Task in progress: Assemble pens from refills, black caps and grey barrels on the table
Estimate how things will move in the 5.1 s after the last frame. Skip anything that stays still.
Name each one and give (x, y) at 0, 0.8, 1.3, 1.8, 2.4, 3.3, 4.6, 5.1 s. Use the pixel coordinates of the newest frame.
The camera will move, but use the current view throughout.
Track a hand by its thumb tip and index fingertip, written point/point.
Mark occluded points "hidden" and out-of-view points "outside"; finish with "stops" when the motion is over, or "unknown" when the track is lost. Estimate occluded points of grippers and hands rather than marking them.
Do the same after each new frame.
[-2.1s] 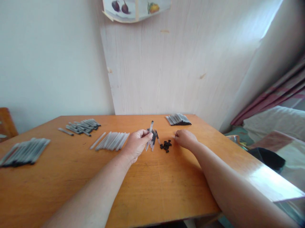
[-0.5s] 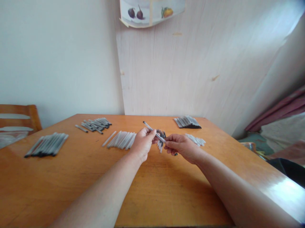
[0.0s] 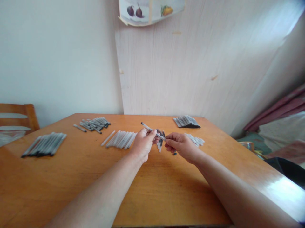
grey pen with black end: (153, 132) (153, 132) (156, 131) (159, 138) (167, 129) (189, 122) hidden hidden
translucent pen cap: (163, 138) (162, 140) hidden hidden (159, 124) hidden hidden hidden
left hand: (157, 130)/(155, 132) (156, 130)/(155, 132) (160, 134)/(160, 132) (160, 139)/(162, 138) (151, 135)/(152, 129) (149, 136)/(150, 133) stops
right hand: (166, 142)/(165, 143) (165, 142)/(165, 146) (169, 137)/(170, 139) (171, 136)/(173, 140) (177, 134)/(179, 137) (188, 123)/(189, 126) (183, 126)/(184, 127) (188, 125)/(188, 126)

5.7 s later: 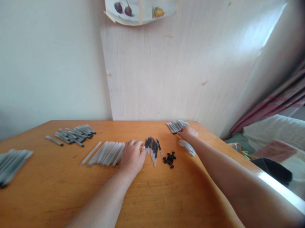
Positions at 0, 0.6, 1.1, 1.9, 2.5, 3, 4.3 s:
grey pen barrel: hidden hidden hidden hidden (126, 146) (138, 145) (137, 149)
left hand: (143, 147)/(144, 146) (143, 147)/(144, 145) (124, 140)/(126, 137) (121, 152)/(118, 153) (126, 147)/(122, 149) (139, 145)/(140, 147) (138, 153)/(134, 154)
right hand: (178, 133)/(181, 133) (181, 131)/(184, 135) (178, 137)/(179, 142) (174, 143)/(176, 147) (176, 142)/(177, 147) (168, 151)/(166, 151) (169, 149)/(169, 152)

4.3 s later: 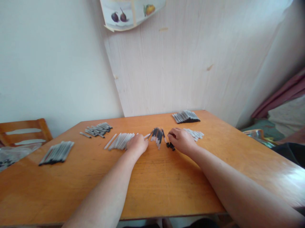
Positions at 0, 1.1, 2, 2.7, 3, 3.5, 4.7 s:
grey pen barrel: (144, 138) (149, 134) (154, 135) (159, 139) (159, 139) (161, 140) (157, 142)
thin black ink refill: hidden hidden (179, 124) (178, 125) (176, 127) (172, 130) hidden
left hand: (145, 141)/(143, 142) (155, 132)/(156, 136) (157, 133)/(158, 132) (162, 143)/(164, 140) (163, 144)/(165, 141) (163, 144)/(164, 142) (160, 143)/(161, 142)
right hand: (170, 135)/(171, 138) (171, 132)/(168, 131) (178, 122)/(175, 123) (182, 120)/(181, 123) (179, 121)/(179, 124) (174, 125)/(172, 126) (179, 139)/(175, 139)

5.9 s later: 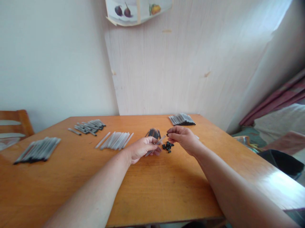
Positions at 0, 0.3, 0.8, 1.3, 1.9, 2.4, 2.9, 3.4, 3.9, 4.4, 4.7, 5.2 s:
right hand: (169, 135)/(168, 133) (168, 136)/(168, 134) (167, 137)/(167, 135) (167, 137)/(167, 136) (168, 138)/(168, 138) (167, 138)/(168, 140) (168, 134)/(171, 141) (166, 135)/(172, 144) (167, 136)/(172, 143) (167, 136)/(171, 142) stops

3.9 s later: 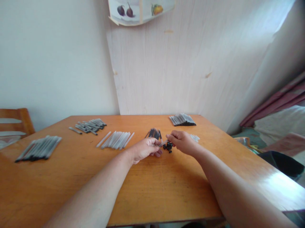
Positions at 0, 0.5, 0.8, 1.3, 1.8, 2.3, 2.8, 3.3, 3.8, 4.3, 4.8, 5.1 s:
grey pen barrel: (156, 146) (156, 145) (156, 145) (156, 145) (156, 146) (157, 145) (157, 145) (155, 143) (151, 138) stops
small black end cap: hidden hidden (168, 136) (168, 138) (167, 140) (167, 138) (167, 138) (162, 130) (151, 124) (149, 122) stops
left hand: (161, 149)/(161, 147) (162, 148)/(161, 148) (162, 148)/(161, 147) (162, 148)/(161, 147) (161, 148)/(161, 147) (163, 145)/(161, 150) (162, 147)/(159, 149) (160, 141)/(158, 144) (154, 135)/(154, 137) (152, 133)/(151, 135) stops
right hand: (168, 136)/(173, 143) (168, 136)/(172, 142) (169, 136)/(170, 140) (169, 136)/(171, 141) (169, 137)/(171, 141) (168, 136)/(172, 140) (168, 136)/(172, 139) (168, 134)/(170, 138) (172, 136)/(173, 137) (192, 137)/(191, 138) (190, 145)/(190, 144) (188, 143)/(189, 144)

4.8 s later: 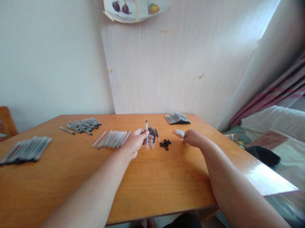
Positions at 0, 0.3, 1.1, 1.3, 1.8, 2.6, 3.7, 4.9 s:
grey pen barrel: (147, 135) (147, 134) (144, 132) (145, 132) (147, 132) (148, 131) (151, 135) (160, 128)
small black end cap: (146, 122) (145, 122) (135, 121) (136, 122) (137, 124) (135, 124) (159, 129) hidden
translucent pen cap: hidden (182, 140) (155, 145) (155, 145) (156, 141) (157, 137) hidden (153, 125)
left hand: (150, 132)/(149, 134) (149, 132)/(148, 133) (147, 130)/(145, 131) (147, 131)/(146, 131) (149, 131)/(148, 131) (150, 129)/(149, 130) (154, 138)/(156, 136) (146, 134)/(146, 127)
right hand: (185, 142)/(185, 141) (184, 141)/(184, 142) (157, 147)/(156, 147) (156, 146)/(157, 148) (157, 144)/(157, 144) (160, 141)/(159, 141) (167, 129)/(166, 133) (170, 132)/(171, 136)

